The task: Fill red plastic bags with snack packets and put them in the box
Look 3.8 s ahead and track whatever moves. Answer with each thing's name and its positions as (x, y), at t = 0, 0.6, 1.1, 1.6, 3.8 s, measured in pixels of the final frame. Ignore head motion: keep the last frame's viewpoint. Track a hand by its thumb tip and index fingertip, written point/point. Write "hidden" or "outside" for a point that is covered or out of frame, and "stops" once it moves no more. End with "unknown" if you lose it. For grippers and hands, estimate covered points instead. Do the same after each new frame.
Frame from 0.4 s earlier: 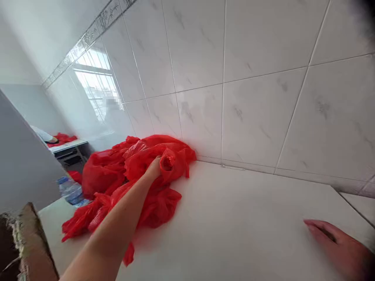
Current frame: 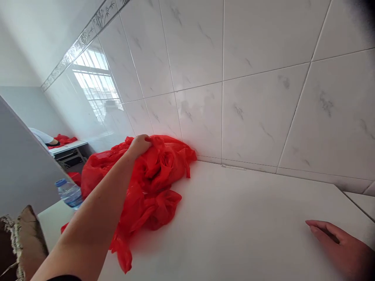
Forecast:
red plastic bag: (149, 159) (248, 200) (275, 213) (268, 214) (268, 269)
left hand: (154, 142)/(153, 142) (254, 192)/(254, 190) (228, 183)/(228, 189) (239, 192)/(238, 190) (250, 249)/(260, 247)

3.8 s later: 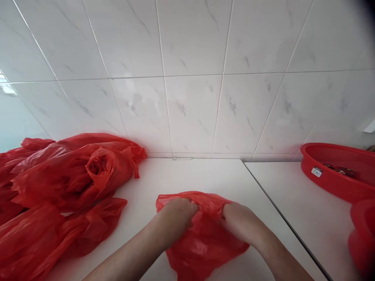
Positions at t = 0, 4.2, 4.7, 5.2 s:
red plastic bag: (200, 234) (206, 208) (210, 209) (201, 212)
left hand: (188, 225)/(195, 220) (183, 204)/(173, 191) (178, 206)/(170, 191) (176, 207)/(170, 194)

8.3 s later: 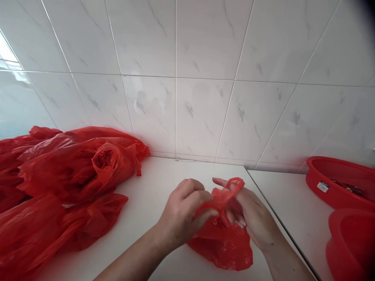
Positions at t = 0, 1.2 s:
right hand: (233, 182)/(215, 182) (230, 192)/(205, 194)

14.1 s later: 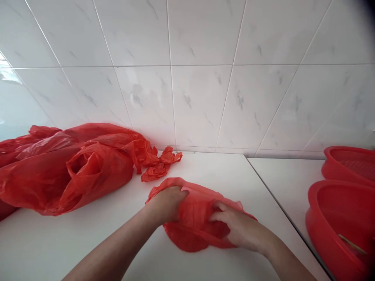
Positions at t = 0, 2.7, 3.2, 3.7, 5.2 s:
red plastic bag: (196, 216) (207, 202) (210, 201) (213, 203) (210, 202)
handful of red snack packets: hidden hidden (321, 208) (266, 181) (209, 201)
left hand: (180, 215)/(193, 206) (185, 193)/(176, 177) (186, 198)/(167, 170) (186, 199)/(177, 174) (187, 198)/(180, 174)

